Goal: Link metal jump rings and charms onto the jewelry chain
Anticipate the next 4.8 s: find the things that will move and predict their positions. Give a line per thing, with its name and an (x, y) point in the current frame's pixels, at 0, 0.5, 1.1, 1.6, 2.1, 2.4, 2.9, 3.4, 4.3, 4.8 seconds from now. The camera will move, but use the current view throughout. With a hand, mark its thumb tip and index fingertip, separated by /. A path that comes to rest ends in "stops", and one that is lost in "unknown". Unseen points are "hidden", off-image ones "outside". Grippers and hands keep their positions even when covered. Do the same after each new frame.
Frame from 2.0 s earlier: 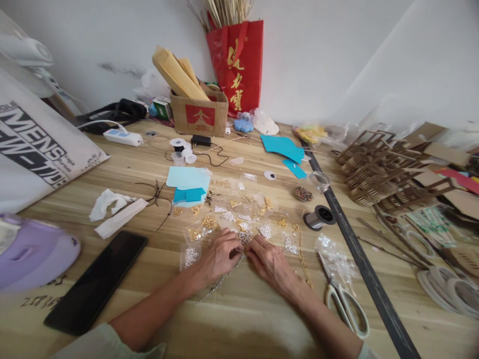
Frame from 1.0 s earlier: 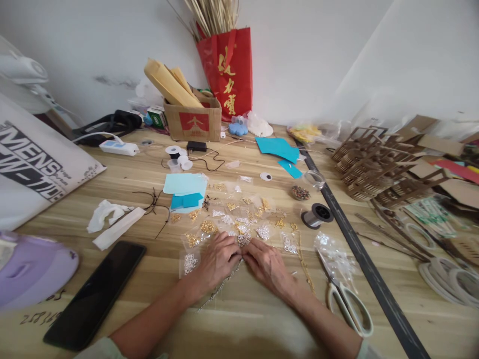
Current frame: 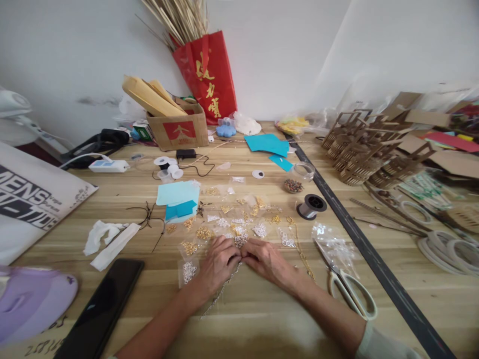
silver jewelry chain: (222, 291) (221, 290) (221, 290) (221, 291) (224, 288) (226, 289) (228, 302) (263, 261) (268, 276) (260, 271)
left hand: (241, 253)/(240, 262) (242, 254)/(241, 261) (243, 255)/(242, 262) (242, 255)/(243, 263) (242, 255)/(240, 255) (245, 258)/(241, 259) (261, 265)/(258, 268) (269, 253)/(270, 249) (276, 266)/(271, 272) (265, 260)/(265, 268)
right hand: (244, 257)/(243, 262) (250, 259)/(246, 260) (248, 254)/(249, 263) (247, 255)/(245, 261) (246, 265)/(244, 261) (247, 263)/(248, 265) (262, 266)/(259, 268) (275, 263)/(274, 266) (305, 255)/(299, 257) (307, 264)/(302, 269)

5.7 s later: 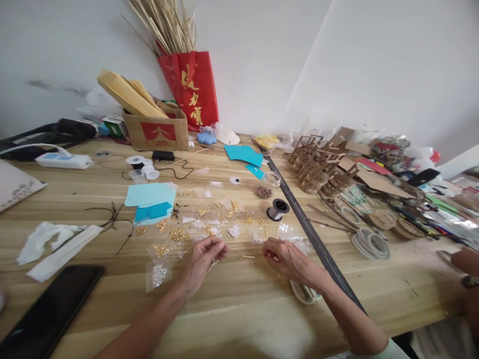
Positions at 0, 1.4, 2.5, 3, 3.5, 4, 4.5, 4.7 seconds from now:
silver jewelry chain: (215, 262) (241, 270) (230, 264) (230, 263) (229, 262) (231, 264) stops
left hand: (228, 243)/(226, 247) (252, 259)/(248, 266) (237, 256)/(233, 264) (237, 260)/(232, 267) (231, 252)/(231, 260) (233, 261)/(231, 261) stops
right hand: (270, 256)/(267, 261) (267, 247)/(267, 249) (233, 256)/(228, 263) (231, 256)/(232, 262) (234, 252)/(237, 262) (235, 256)/(236, 262) (232, 259)/(231, 266) (231, 260)/(230, 267)

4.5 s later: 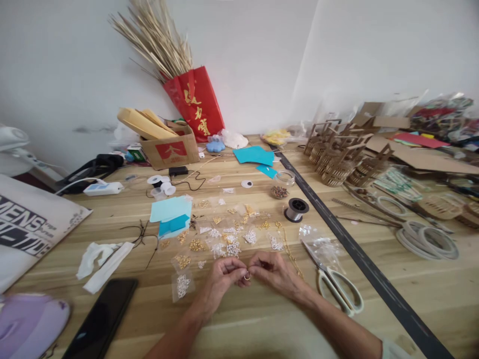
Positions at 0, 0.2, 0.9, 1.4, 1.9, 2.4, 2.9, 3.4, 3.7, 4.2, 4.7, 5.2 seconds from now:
silver jewelry chain: (246, 276) (246, 277) (245, 274) (245, 277) hidden hidden hidden hidden hidden (211, 308) (212, 313) (211, 314)
left hand: (251, 271)/(248, 273) (251, 271)/(247, 271) (247, 265)/(247, 267) (250, 271)/(247, 269) (251, 275)/(249, 274) (255, 277)/(249, 284) (252, 274)/(247, 283) (248, 271)/(246, 279) (251, 274)/(247, 282) (235, 259)/(239, 262) (233, 262)/(234, 264) (235, 261)/(238, 263)
right hand: (249, 268)/(250, 276) (248, 270)/(249, 277) (248, 268)/(249, 274) (247, 271)/(248, 277) (247, 270)/(250, 275) (247, 268)/(253, 276) (249, 263)/(253, 274) (246, 270)/(245, 271) (246, 268)/(247, 274) (253, 257)/(255, 265) stops

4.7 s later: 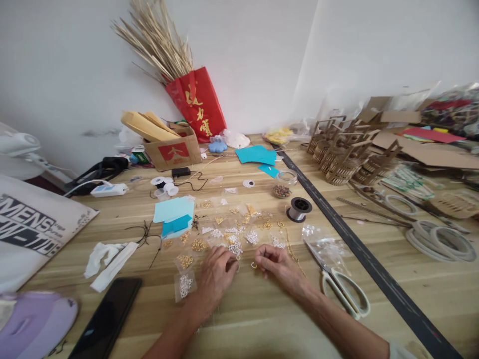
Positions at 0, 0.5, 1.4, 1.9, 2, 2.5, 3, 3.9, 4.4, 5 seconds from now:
gold ring toggle clasp: (254, 265) (254, 265) (254, 266) (250, 271) (249, 273) stops
left hand: (235, 262)/(236, 265) (237, 261)/(240, 263) (239, 261)/(241, 266) (242, 262)/(242, 265) (243, 262)/(242, 265) (244, 260)/(242, 264) (243, 260)/(243, 262) (243, 264)/(242, 264) (244, 264)/(242, 264) (248, 270)/(246, 271)
right hand: (254, 257)/(259, 266) (254, 258)/(258, 266) (252, 258)/(258, 267) (250, 264)/(254, 271) (249, 266)/(254, 273) stops

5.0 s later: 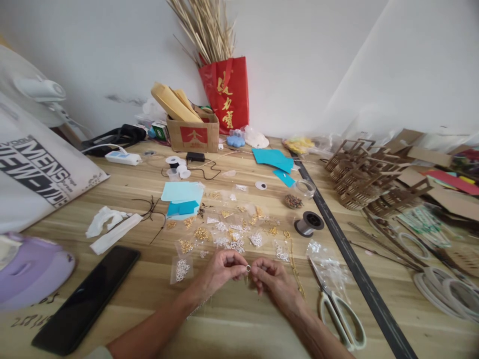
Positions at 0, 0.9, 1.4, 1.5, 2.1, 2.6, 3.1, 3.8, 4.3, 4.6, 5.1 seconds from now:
left hand: (251, 271)/(247, 271) (248, 267)/(244, 270) (244, 259)/(241, 260) (245, 261)/(242, 262) (249, 279)/(248, 281) (251, 279)/(248, 281) (249, 273)/(246, 275) (249, 274)/(246, 275) (250, 272)/(246, 275) (249, 271)/(246, 273) (246, 269)/(244, 269)
right hand: (251, 268)/(253, 278) (249, 268)/(252, 277) (252, 267)/(254, 276) (253, 267)/(254, 275) (252, 267)/(254, 276) (254, 264)/(255, 273) (250, 271)/(250, 269) (252, 264)/(253, 274) (252, 264)/(253, 274) (255, 260)/(254, 275) (252, 270)/(253, 267)

